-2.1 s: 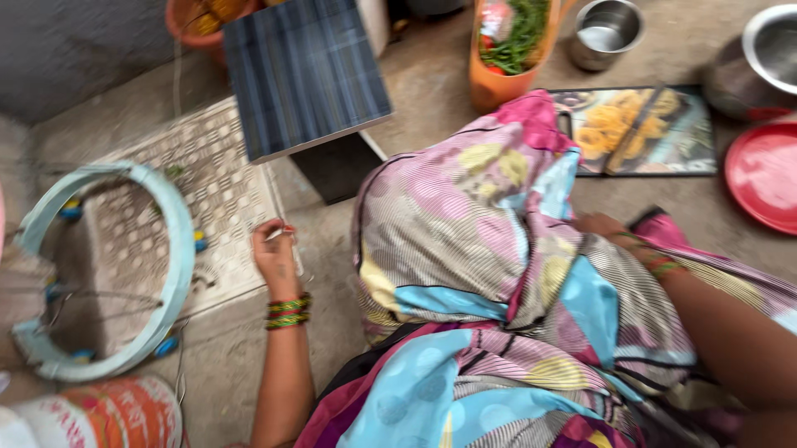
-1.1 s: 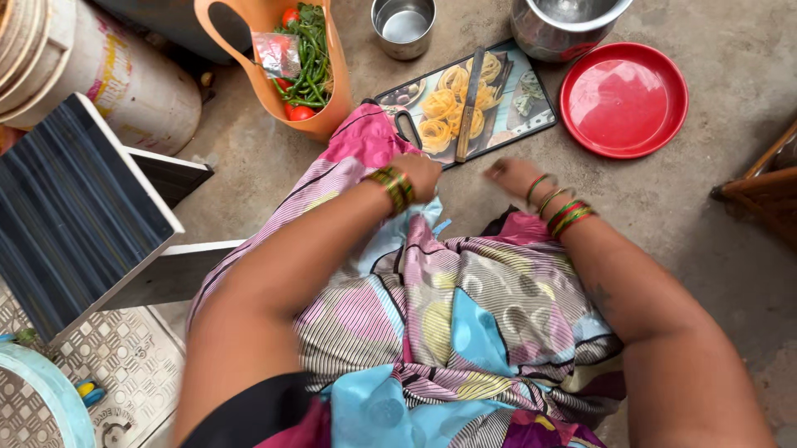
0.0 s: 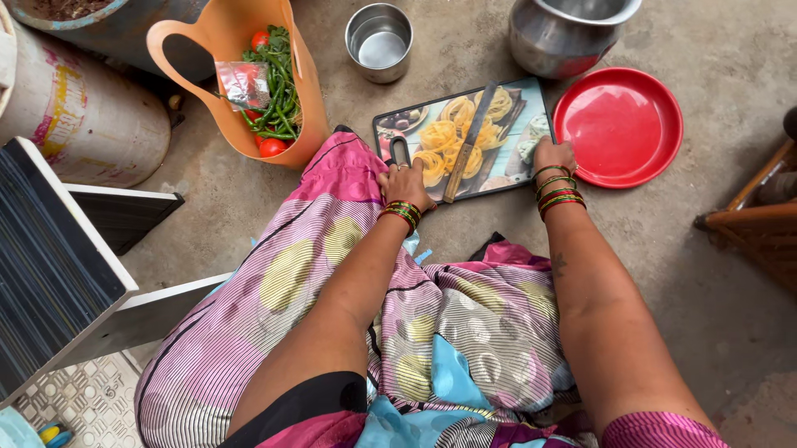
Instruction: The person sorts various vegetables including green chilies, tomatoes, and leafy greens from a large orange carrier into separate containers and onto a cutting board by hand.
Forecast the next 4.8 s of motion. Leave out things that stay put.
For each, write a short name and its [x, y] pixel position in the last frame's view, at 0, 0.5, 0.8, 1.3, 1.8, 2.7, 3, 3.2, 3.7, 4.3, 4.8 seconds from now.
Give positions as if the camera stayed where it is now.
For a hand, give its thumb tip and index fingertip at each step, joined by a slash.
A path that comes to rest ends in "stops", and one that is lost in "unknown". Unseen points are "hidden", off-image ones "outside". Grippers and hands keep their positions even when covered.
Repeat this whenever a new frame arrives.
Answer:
pasta-print cutting board: [463, 143] [513, 150] [518, 157] [498, 159] [488, 163] [509, 162] [500, 153] stops
left hand: [435, 207]/[421, 167] [462, 209]/[461, 177] [469, 216]/[463, 184] [449, 225]/[444, 195] [454, 240]/[439, 202] [469, 217]/[467, 188] [407, 235]/[409, 208] [327, 297]/[326, 269] [247, 338]/[264, 318] [216, 348]/[227, 327] [260, 281]/[249, 262]
right hand: [546, 138]/[559, 147] [596, 161]/[612, 171] [608, 167]/[617, 177] [581, 167]/[596, 179] [562, 180]/[570, 180] [602, 185]/[611, 195] [551, 196]/[568, 194] [477, 237]/[482, 223] [446, 285]/[457, 276] [443, 296]/[450, 285] [481, 275]/[481, 268]

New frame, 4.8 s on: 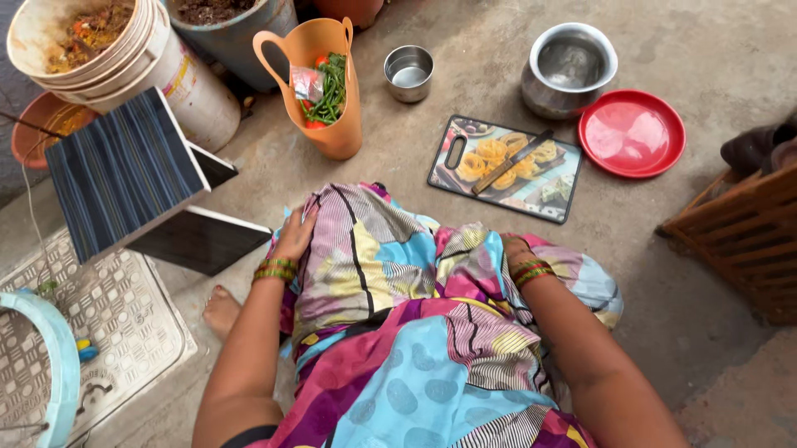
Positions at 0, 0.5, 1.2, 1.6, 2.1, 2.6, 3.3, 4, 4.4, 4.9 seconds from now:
orange vegetable carrier: [321, 87] [321, 87] [321, 87] [324, 91] [333, 107] [345, 112] stops
handful of green chilies: hidden hidden hidden hidden hidden hidden hidden [350, 130] [337, 124] [334, 135]
left hand: [313, 213]/[303, 204] [260, 294]/[251, 295] [278, 243]/[273, 243] [341, 133]/[320, 118] [356, 146]/[355, 145] [381, 156]/[377, 157] [381, 142]/[363, 134] [368, 128]/[352, 133] [340, 101]/[340, 113] [313, 107]/[329, 120]
right hand: [483, 249]/[484, 249] [441, 231]/[437, 232] [445, 235]/[442, 234] [461, 236]/[458, 235] [461, 241]/[457, 239] [464, 240]/[462, 237] [467, 241]/[465, 238] [473, 240]/[473, 237] [476, 238]/[475, 235] [487, 233]/[482, 227]

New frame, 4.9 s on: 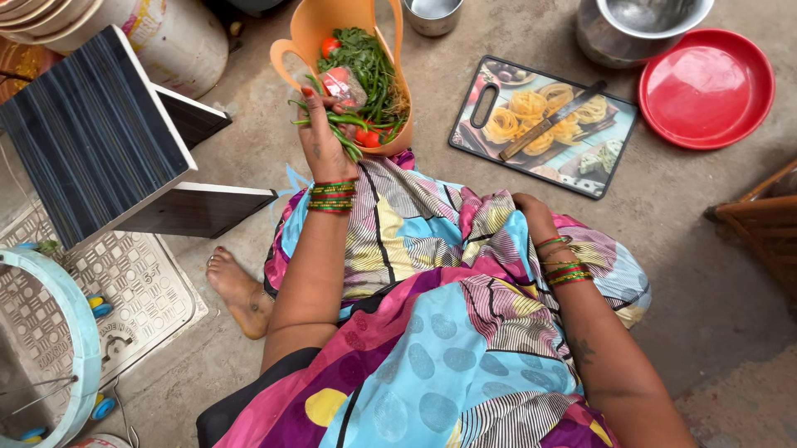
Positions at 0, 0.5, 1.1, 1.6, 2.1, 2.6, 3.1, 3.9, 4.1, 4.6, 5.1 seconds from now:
small steel bowl: [432, 11] [432, 11] [432, 11] [432, 11] [432, 11] outside [492, 25] [654, 179] [657, 181] [667, 183] [667, 183]
handful of green chilies: [334, 124] [429, 162] [453, 194] [463, 218] [445, 180] [438, 177] [448, 175] [475, 196] [479, 197] [496, 209] [472, 210]
left hand: [303, 92]/[326, 104] [406, 125]/[424, 141] [460, 163]/[458, 172] [477, 207]/[480, 206] [454, 170]/[453, 173] [451, 170]/[450, 174] [457, 161]/[459, 165] [490, 176]/[495, 183] [491, 177]/[496, 182] [517, 201]/[520, 200] [486, 209]/[486, 208]
right hand: [514, 210]/[508, 202] [467, 188]/[455, 186] [481, 222]/[477, 191] [492, 177]/[487, 166] [441, 37]/[447, 49] [438, 19]/[439, 25] [510, 57]/[507, 64] [659, 203]/[657, 205] [661, 209]/[657, 211] [523, 187]/[515, 181] [485, 209]/[479, 194]

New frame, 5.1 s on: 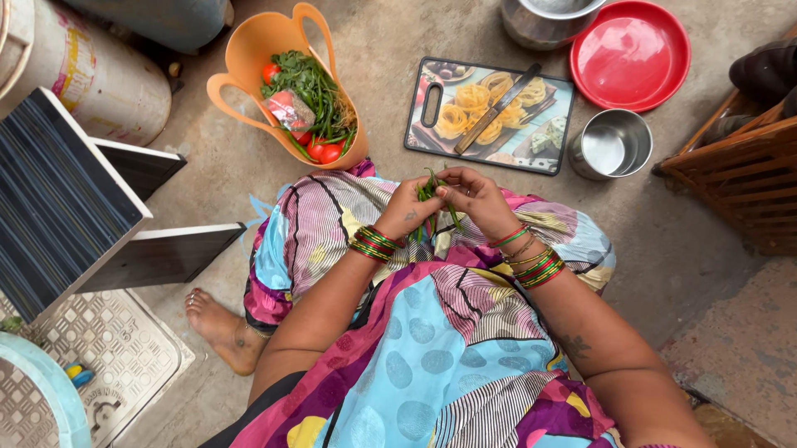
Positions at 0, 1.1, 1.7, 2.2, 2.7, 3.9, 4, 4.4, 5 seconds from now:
handful of green chilies: [435, 198] [418, 194] [418, 192] [428, 205] [450, 180] [458, 173] [458, 175] [463, 186] [440, 191]
left hand: [448, 195]/[449, 194] [425, 172]/[427, 173] [414, 163]/[427, 166] [438, 182]/[451, 169] [444, 185]/[444, 184] [448, 179]/[446, 178] [450, 182]/[445, 181] [456, 208]/[463, 196] [423, 163]/[440, 163]
right hand: [446, 194]/[439, 180] [458, 192]/[455, 177] [464, 187]/[457, 168] [450, 182]/[447, 186] [481, 160]/[479, 163] [459, 164]/[452, 159] [459, 170]/[450, 164] [464, 170]/[455, 177] [431, 201]/[441, 204]

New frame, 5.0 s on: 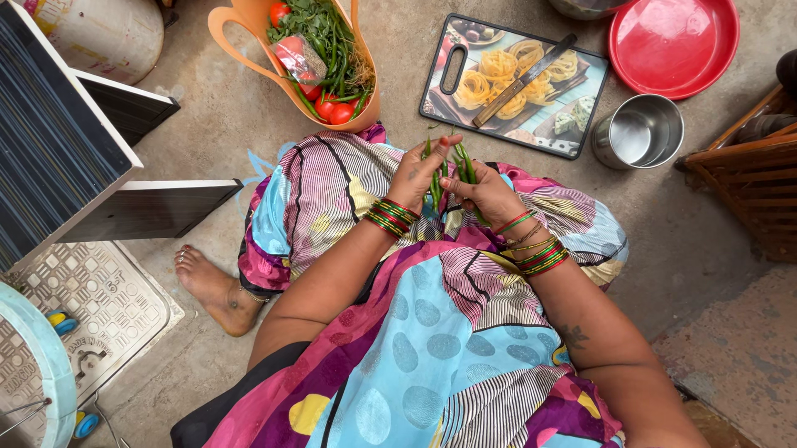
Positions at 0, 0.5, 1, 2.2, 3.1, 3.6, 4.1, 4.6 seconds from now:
handful of green chilies: [456, 171] [457, 174] [485, 164] [464, 172] [472, 172] [470, 170] stops
left hand: [441, 139]/[458, 141] [449, 148]/[467, 144] [469, 178]/[459, 175] [457, 158]/[457, 163] [456, 163]/[461, 176] [426, 137]/[447, 151] [439, 156]/[439, 146] [442, 160]/[432, 144]
right hand: [444, 181]/[454, 184] [448, 178]/[447, 178] [487, 152]/[480, 155] [458, 188]/[455, 179] [468, 186]/[462, 172] [462, 179]/[458, 166] [455, 180]/[456, 173] [455, 173]/[454, 173]

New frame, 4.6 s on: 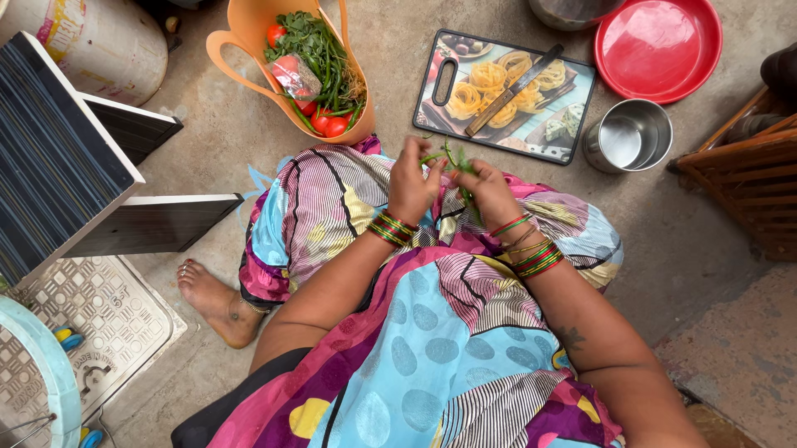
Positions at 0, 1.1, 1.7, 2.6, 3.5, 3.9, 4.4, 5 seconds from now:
handful of green chilies: [461, 173] [535, 168] [528, 162] [512, 161] [619, 134] stops
left hand: [437, 165]/[427, 150] [455, 159]/[456, 158] [441, 156]/[443, 150] [492, 179]/[491, 162] [287, 189]/[285, 183] [216, 276]/[187, 263] [234, 251]/[225, 242] [329, 107]/[325, 105]
right hand: [451, 178]/[449, 178] [530, 144]/[530, 154] [519, 141]/[521, 152] [502, 143]/[498, 159] [668, 140]/[671, 125] [548, 169]/[549, 164] [526, 179]/[525, 175] [529, 181]/[529, 177]

